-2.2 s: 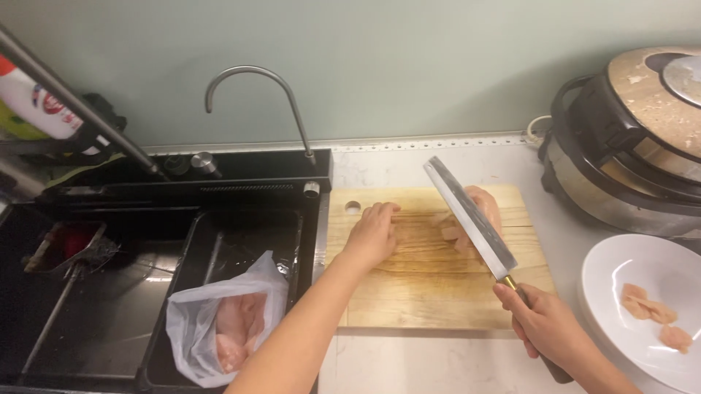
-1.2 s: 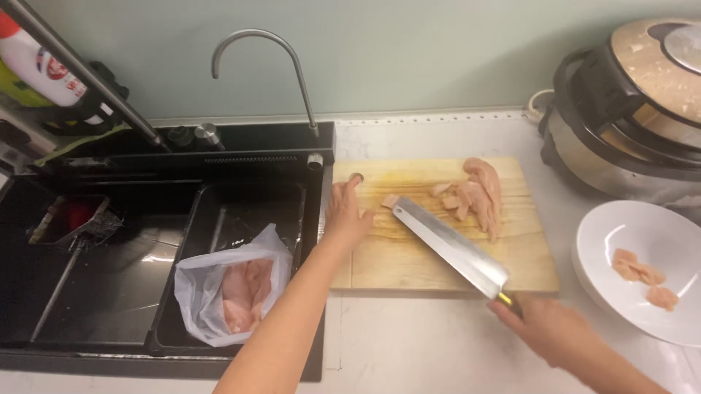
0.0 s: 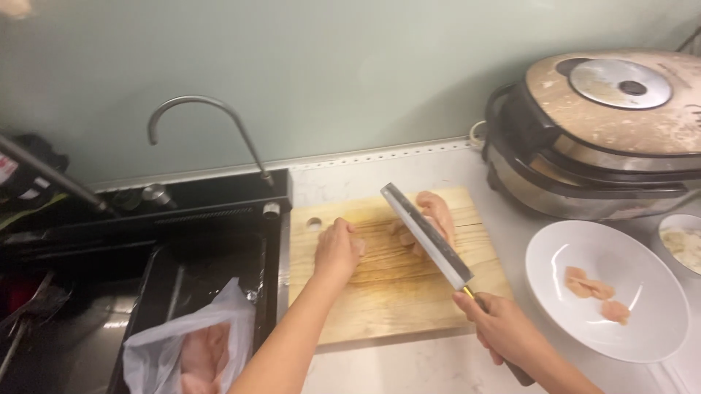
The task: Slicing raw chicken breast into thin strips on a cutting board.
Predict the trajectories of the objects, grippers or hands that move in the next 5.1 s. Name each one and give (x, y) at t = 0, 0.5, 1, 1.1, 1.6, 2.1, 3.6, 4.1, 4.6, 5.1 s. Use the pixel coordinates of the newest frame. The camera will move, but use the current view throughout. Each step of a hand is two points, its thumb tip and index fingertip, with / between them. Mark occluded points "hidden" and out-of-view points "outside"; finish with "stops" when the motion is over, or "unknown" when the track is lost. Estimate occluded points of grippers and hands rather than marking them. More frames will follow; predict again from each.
cleaver knife with dark handle: (436, 246) (446, 257) (456, 230) (452, 230) (425, 243) (425, 271) (468, 227) (448, 229) (433, 249) (430, 280)
small raw chicken slice: (358, 245) (459, 253) (569, 261) (569, 261) (569, 261) (569, 261) hidden hidden hidden hidden
small raw chicken slice: hidden hidden (399, 220) (402, 220) (366, 233) hidden hidden hidden hidden hidden
small raw chicken slice: hidden hidden hidden hidden hidden hidden (417, 232) (366, 238) (362, 249) (362, 249)
left hand: (354, 246)/(349, 232) (474, 231)/(478, 216) (393, 226)/(392, 204) (394, 229)/(395, 207) (346, 252)/(330, 220) (334, 253)/(322, 225) (413, 242)/(410, 220) (364, 251)/(355, 220) (334, 261)/(323, 232) (341, 259)/(332, 230)
right hand: (457, 297)/(467, 328) (458, 288)/(470, 320) (475, 279)/(484, 312) (471, 280)/(480, 314) (457, 306)/(478, 313) (460, 323)/(484, 350) (484, 276)/(487, 308) (474, 288)/(490, 319) (466, 320)/(490, 334) (466, 325)/(491, 344)

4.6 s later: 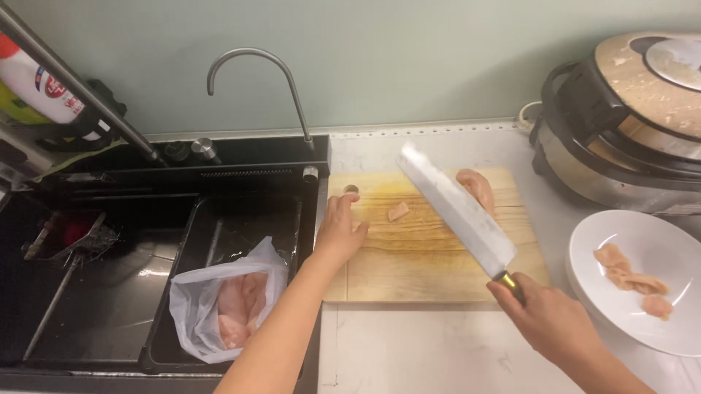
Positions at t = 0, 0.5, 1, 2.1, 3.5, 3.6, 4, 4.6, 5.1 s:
cleaver knife with dark handle: (466, 222) (458, 252) (479, 222) (498, 211) (450, 258) (463, 230) (455, 239) (488, 217) (509, 205)
small raw chicken slice: hidden hidden hidden hidden hidden (396, 213) (396, 213) (423, 221) (647, 266)
left hand: (364, 225)/(355, 196) (371, 224)/(364, 196) (387, 213)/(382, 197) (454, 221)/(453, 208) (363, 223)/(362, 195) (361, 221)/(363, 194) (357, 221)/(359, 191) (432, 222)/(434, 201) (465, 200)/(464, 187)
right hand: (492, 292)/(514, 309) (491, 297)/(513, 319) (503, 281)/(512, 318) (514, 261)/(510, 295) (484, 306)/(506, 330) (492, 299)/(508, 315) (490, 303)/(507, 317) (504, 266)/(507, 298) (525, 258)/(520, 292)

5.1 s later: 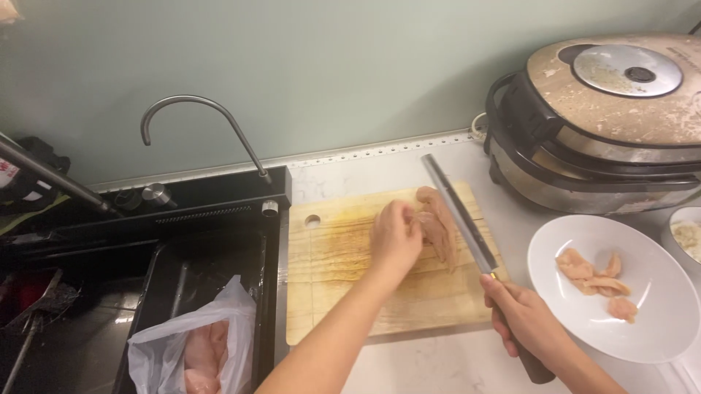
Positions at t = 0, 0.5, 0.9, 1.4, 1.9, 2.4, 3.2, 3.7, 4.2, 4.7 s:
cleaver knife with dark handle: (466, 224) (450, 229) (442, 229) (426, 281) (446, 239) (450, 205) (465, 226) (461, 228) (400, 249) (372, 219)
small raw chicken slice: hidden (378, 225) (368, 249) (368, 249) (376, 245) hidden hidden hidden hidden hidden
raw chicken chunk: (432, 228) (432, 228) (432, 228) (432, 228) (432, 228) (432, 228) (422, 221) (387, 220) (379, 230) (375, 226)
left hand: (421, 225)/(418, 211) (373, 234)/(374, 209) (347, 264)/(329, 233) (337, 262)/(321, 237) (360, 249)/(354, 227) (512, 246)/(506, 208) (423, 229)/(419, 225) (386, 207)/(374, 214) (365, 227)/(358, 229) (371, 227)/(363, 226)
right hand: (487, 279)/(487, 314) (473, 287)/(481, 319) (467, 316)/(484, 330) (458, 331)/(483, 354) (470, 301)/(482, 339) (486, 286)/(491, 320) (478, 282)/(478, 302) (477, 285)/(477, 290) (428, 285)/(426, 308) (395, 248)/(402, 270)

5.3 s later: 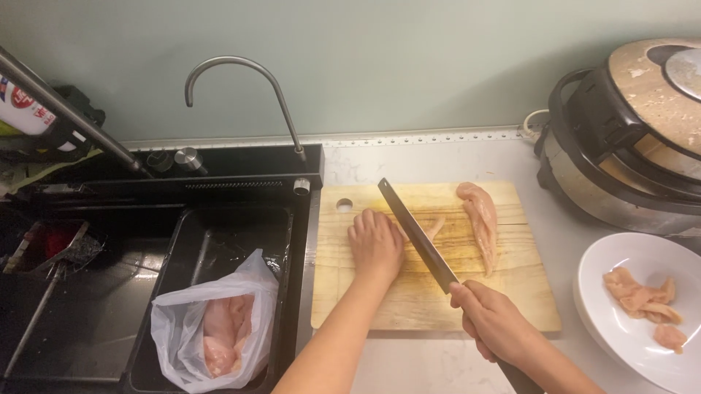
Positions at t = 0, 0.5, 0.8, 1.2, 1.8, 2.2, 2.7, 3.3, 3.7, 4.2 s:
cleaver knife with dark handle: (427, 247) (406, 217) (440, 217) (412, 246) (440, 232) (471, 206) (445, 271) (470, 272) (459, 293) (456, 265)
raw chicken chunk: (402, 234) (399, 234) (398, 233) (394, 235) (390, 237) (387, 239) (390, 241) stops
left hand: (393, 224)/(388, 227) (402, 230)/(396, 224) (381, 220)/(381, 220) (387, 230)/(380, 229) (386, 226)/(379, 229) (366, 234)/(366, 221) (332, 233)/(326, 216) (352, 249)/(352, 232) (360, 244)/(361, 226) (360, 241)/(362, 224)
right hand: (458, 285)/(453, 311) (429, 254)/(433, 278) (456, 254)/(451, 275) (438, 282)/(437, 309) (466, 270)/(459, 291) (492, 294)/(495, 259) (502, 340)/(517, 343) (505, 353)/(520, 375) (502, 357)/(530, 389) (496, 335)/(515, 372)

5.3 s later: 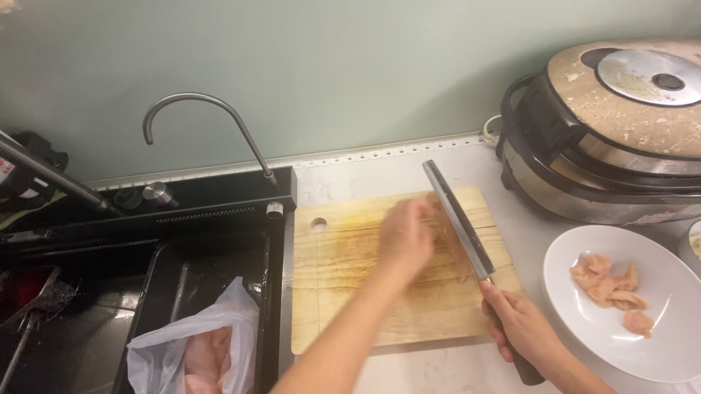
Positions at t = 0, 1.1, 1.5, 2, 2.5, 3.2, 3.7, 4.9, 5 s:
cleaver knife with dark handle: (464, 231) (437, 254) (449, 264) (462, 236) (479, 230) (450, 234) (447, 257) (462, 238) (465, 240)
small raw chicken slice: (424, 235) (424, 235) (424, 235) (394, 247) hidden hidden hidden hidden hidden
small raw chicken slice: hidden hidden hidden (432, 241) (409, 239) (379, 237) (383, 247) (397, 235) (408, 242)
left hand: (426, 224)/(436, 211) (345, 261)/(336, 236) (347, 255)/(343, 234) (390, 257)/(390, 240) (441, 228)/(451, 209) (386, 234)/(366, 221) (334, 249)/(330, 236) (394, 250)/(397, 234) (408, 252)/(412, 229)
right hand: (486, 285)/(487, 322) (473, 328)/(497, 357) (481, 340)/(507, 374) (489, 293)/(492, 325) (503, 285)/(501, 323) (482, 296)/(491, 328) (478, 335)/(504, 357) (492, 294)/(498, 332) (492, 296)/(500, 334)

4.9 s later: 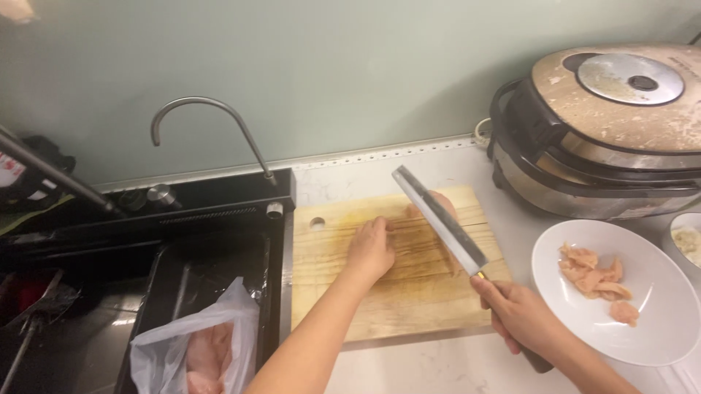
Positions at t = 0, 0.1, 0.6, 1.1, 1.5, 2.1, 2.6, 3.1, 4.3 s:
cleaver knife with dark handle: (449, 230) (453, 232) (465, 223) (455, 224) (452, 221) (446, 272) (436, 281) (452, 229) (479, 212)
small raw chicken slice: (390, 232) (400, 238) (619, 325) stops
small raw chicken slice: (413, 210) (413, 210) (399, 211) (386, 212) (375, 239) hidden hidden (395, 236) hidden
left hand: (386, 243)/(389, 228) (400, 244)/(404, 222) (425, 200)/(429, 193) (392, 216)/(390, 210) (343, 222)/(347, 234) (341, 242)/(345, 243) (343, 239)/(346, 231) (391, 243)/(393, 225) (435, 211)/(435, 204)
right hand: (477, 281)/(483, 317) (477, 283)/(485, 319) (488, 269)/(486, 311) (481, 275)/(483, 310) (480, 301)/(493, 323) (479, 327)/(500, 354) (477, 337)/(498, 356) (476, 277)/(481, 311) (483, 273)/(482, 286)

